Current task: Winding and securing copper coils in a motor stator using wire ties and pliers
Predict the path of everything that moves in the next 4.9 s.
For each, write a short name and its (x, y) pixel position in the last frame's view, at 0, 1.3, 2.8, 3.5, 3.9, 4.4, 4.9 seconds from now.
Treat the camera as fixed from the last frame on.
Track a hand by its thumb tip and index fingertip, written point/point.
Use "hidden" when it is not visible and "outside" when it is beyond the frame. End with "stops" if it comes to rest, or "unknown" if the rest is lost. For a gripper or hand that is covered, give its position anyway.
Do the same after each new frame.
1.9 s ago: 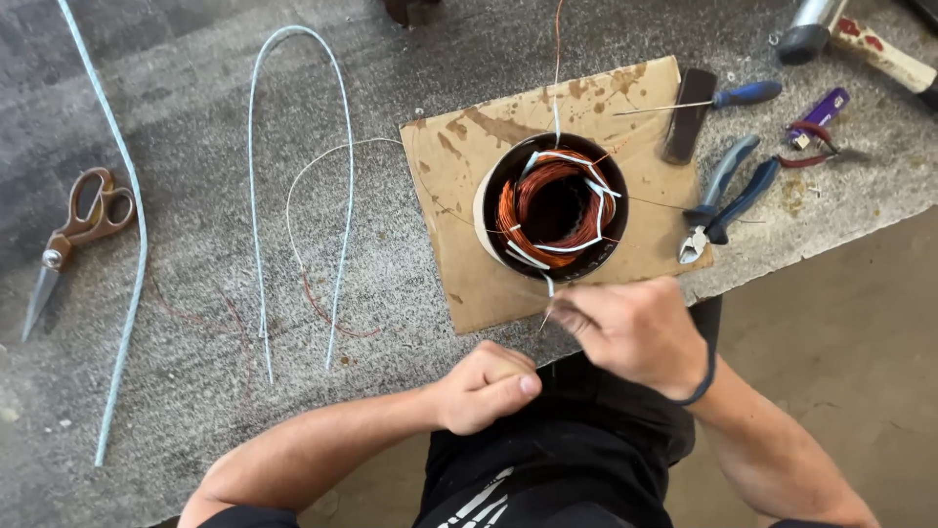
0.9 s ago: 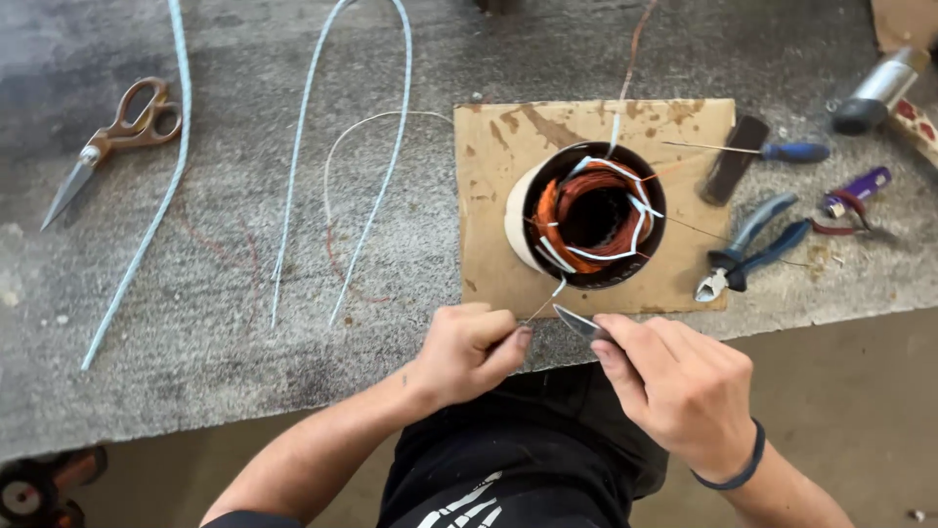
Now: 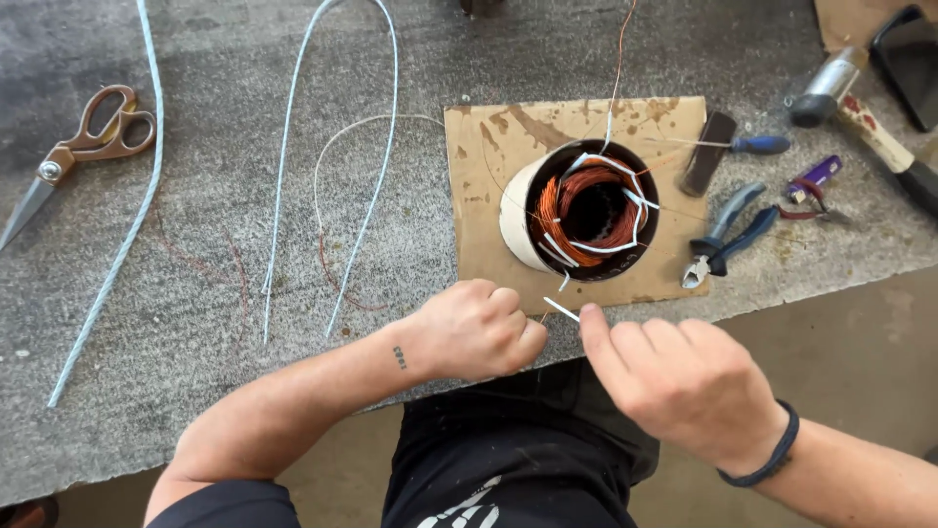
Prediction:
flat metal scraping blade: (573, 315) (569, 305) (582, 297) (584, 301) (567, 334) (569, 309) (571, 306)
left hand: (524, 320)/(504, 344) (539, 335)/(507, 347) (546, 349)/(506, 351) (541, 354)/(503, 353) (562, 357)/(516, 368) (536, 341)/(492, 367) (553, 349)/(501, 367)
right hand: (608, 325)/(594, 315) (599, 315)/(592, 312) (613, 301)/(604, 297) (613, 311)/(604, 299) (559, 345)/(549, 321) (564, 314)/(540, 295) (566, 313)/(550, 303)

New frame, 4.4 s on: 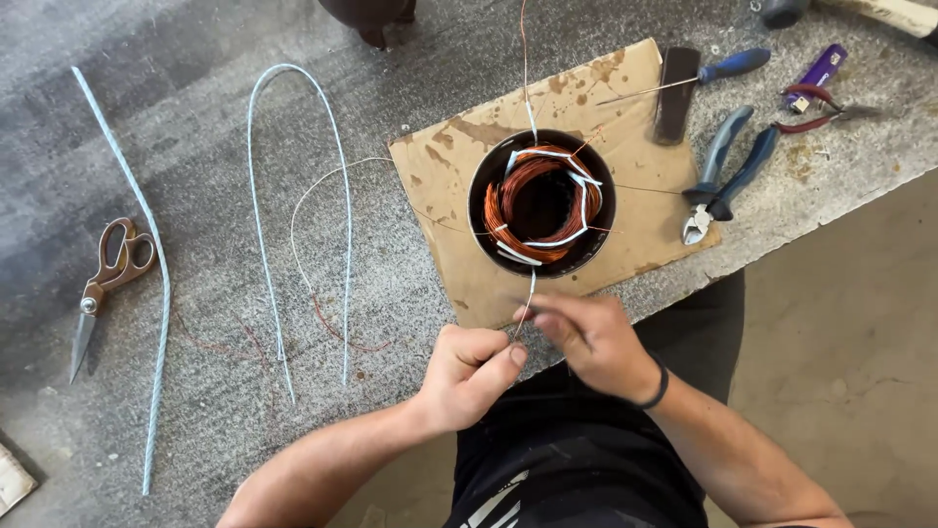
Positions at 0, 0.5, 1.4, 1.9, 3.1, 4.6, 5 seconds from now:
flat metal scraping blade: (545, 311) (547, 307) (539, 336) (549, 344) (530, 327) (538, 320) (546, 338)
left hand: (521, 351)/(484, 386) (531, 358)/(486, 387) (530, 360)/(486, 387) (533, 353)/(492, 383) (515, 360)/(481, 393) (529, 366)/(482, 388) (532, 368)/(484, 382)
right hand: (538, 319)/(516, 304) (540, 317)/(528, 308) (537, 341)/(519, 334) (558, 348)/(557, 350) (520, 334)/(524, 320) (530, 326)/(509, 315) (547, 349)/(534, 338)

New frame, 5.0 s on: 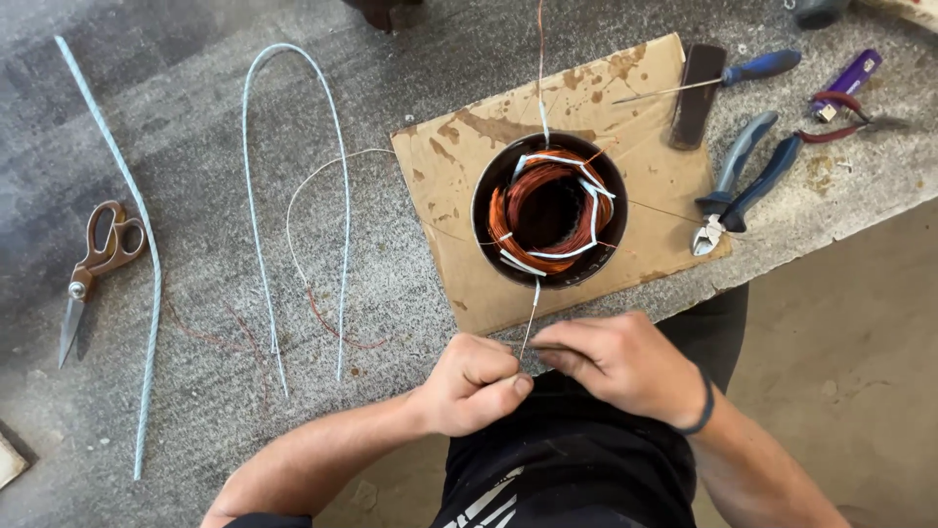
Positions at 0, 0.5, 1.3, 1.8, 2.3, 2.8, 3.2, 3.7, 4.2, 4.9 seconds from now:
flat metal scraping blade: (545, 346) (671, 250) (649, 215) (645, 214) (641, 214) (641, 214) (641, 214) (641, 214) (634, 215) (648, 235)
motor stator with copper coils: (550, 210) (550, 210) (550, 210) (553, 226) (544, 248) stops
left hand: (529, 379)/(480, 389) (488, 396)/(481, 437) (353, 333)/(348, 325) (473, 295)/(471, 200) (454, 178)/(414, 206) (544, 377)/(542, 311) (632, 411)/(601, 404) (637, 414)/(588, 421) outside/(574, 497) (618, 371)/(642, 337)
right hand: (546, 357)/(533, 345) (668, 259)/(673, 240) (631, 241)/(644, 194) (601, 281)/(631, 188) (607, 352)/(611, 301) (649, 348)/(638, 338) (684, 338)/(674, 327) (715, 262)/(706, 247) (629, 239)/(651, 202) (638, 226)/(652, 197)

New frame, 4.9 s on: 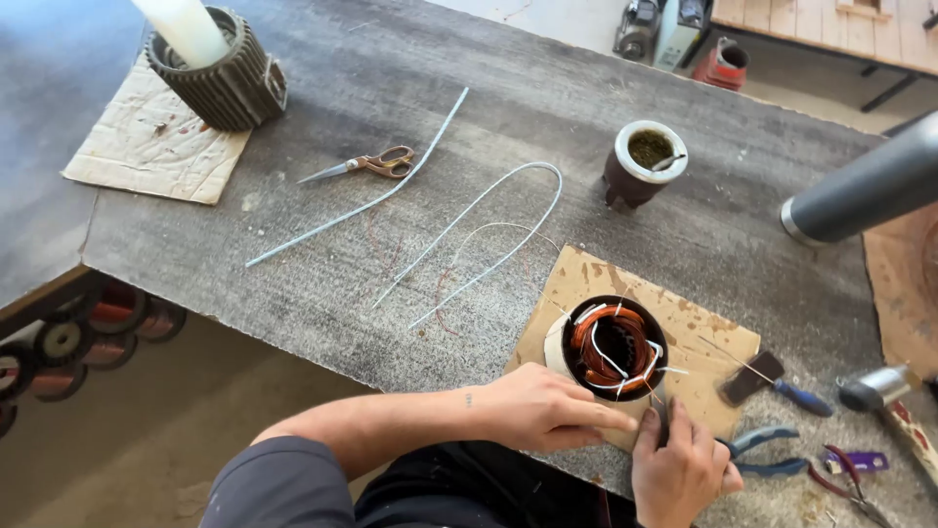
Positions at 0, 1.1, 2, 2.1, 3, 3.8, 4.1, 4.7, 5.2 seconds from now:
flat metal scraping blade: (660, 415) hidden (629, 422) (623, 412) (634, 412) (625, 414) (629, 411) (621, 422) (634, 421)
left hand: (599, 439)/(632, 424) (582, 447)/(586, 455) (605, 480)/(579, 467) (604, 480)/(577, 467) (607, 477)/(571, 463) (602, 479)/(567, 469) (602, 486)/(564, 471) (595, 485)/(561, 471) (594, 487)/(559, 475)
right hand: (656, 408)/(677, 400) (645, 421)/(650, 402) (637, 451)/(641, 435) (637, 439)/(640, 428) (634, 425)/(639, 421) (636, 433)/(644, 433) (641, 434)/(642, 430) (639, 441)/(642, 442) (655, 434)/(650, 435)

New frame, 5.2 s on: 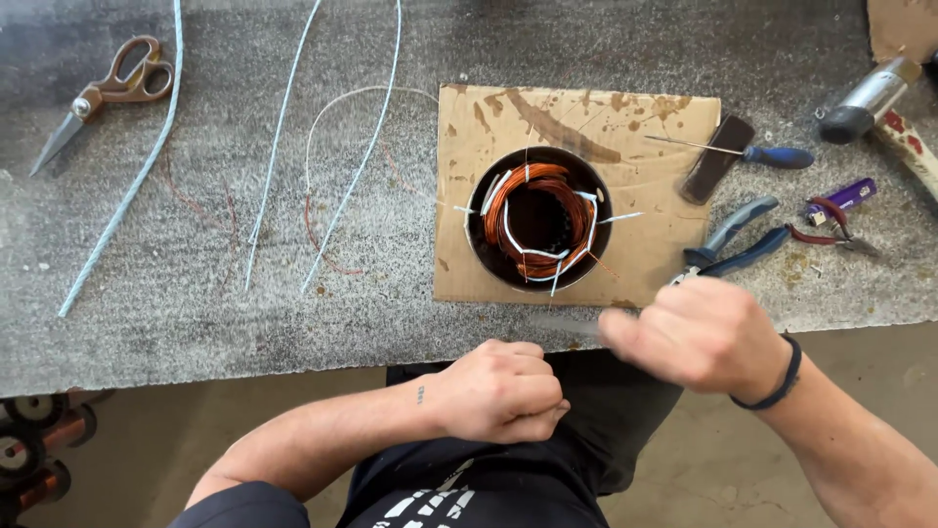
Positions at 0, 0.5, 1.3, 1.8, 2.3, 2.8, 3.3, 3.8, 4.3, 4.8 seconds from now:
flat metal scraping blade: (589, 329) (587, 319) (577, 326) (631, 349) (576, 318) (543, 331) (546, 341) (543, 349) (593, 345) (526, 327)
left hand: (568, 406)/(527, 405) (568, 403)/(525, 406) (561, 410)/(518, 413) (539, 406)/(529, 430) (522, 343)/(530, 364) (550, 361)/(511, 379) (553, 361)/(513, 378) (555, 365)/(511, 382) (517, 353)/(489, 362) (543, 370)/(531, 385)
right hand: (621, 320)/(615, 322) (623, 317)/(611, 313) (603, 330)/(605, 322) (624, 349)/(599, 356) (574, 324)/(568, 322) (528, 336)/(534, 328) (524, 347)/(528, 328) (529, 357)/(531, 338) (584, 359)/(586, 348) (540, 339)/(529, 323)

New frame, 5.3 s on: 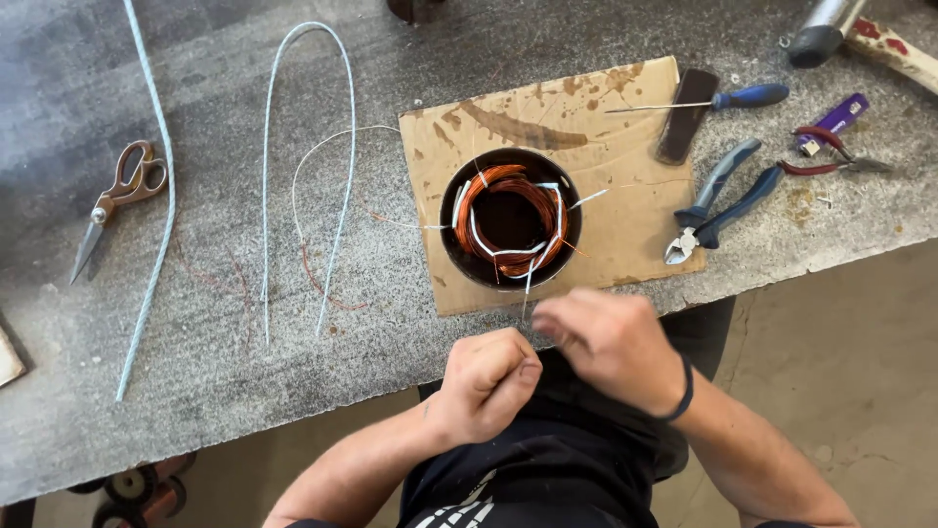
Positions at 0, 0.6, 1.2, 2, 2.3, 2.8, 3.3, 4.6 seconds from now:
flat metal scraping blade: (539, 323) (550, 325) (562, 333) (538, 303) (541, 304) (545, 305) (549, 306) (537, 313)
left hand: (533, 361)/(523, 381) (534, 366)/(516, 384) (542, 371)/(517, 390) (525, 368)/(515, 390) (537, 375)/(523, 390) (538, 382)/(526, 397) (540, 392)/(530, 397) (555, 412)/(541, 418)
right hand: (540, 328)/(536, 317) (550, 336)/(549, 321) (558, 331)/(563, 326) (570, 298)/(569, 302) (579, 298)/(580, 306) (580, 300)/(584, 307) (588, 296)/(605, 324) (565, 307)/(598, 340)

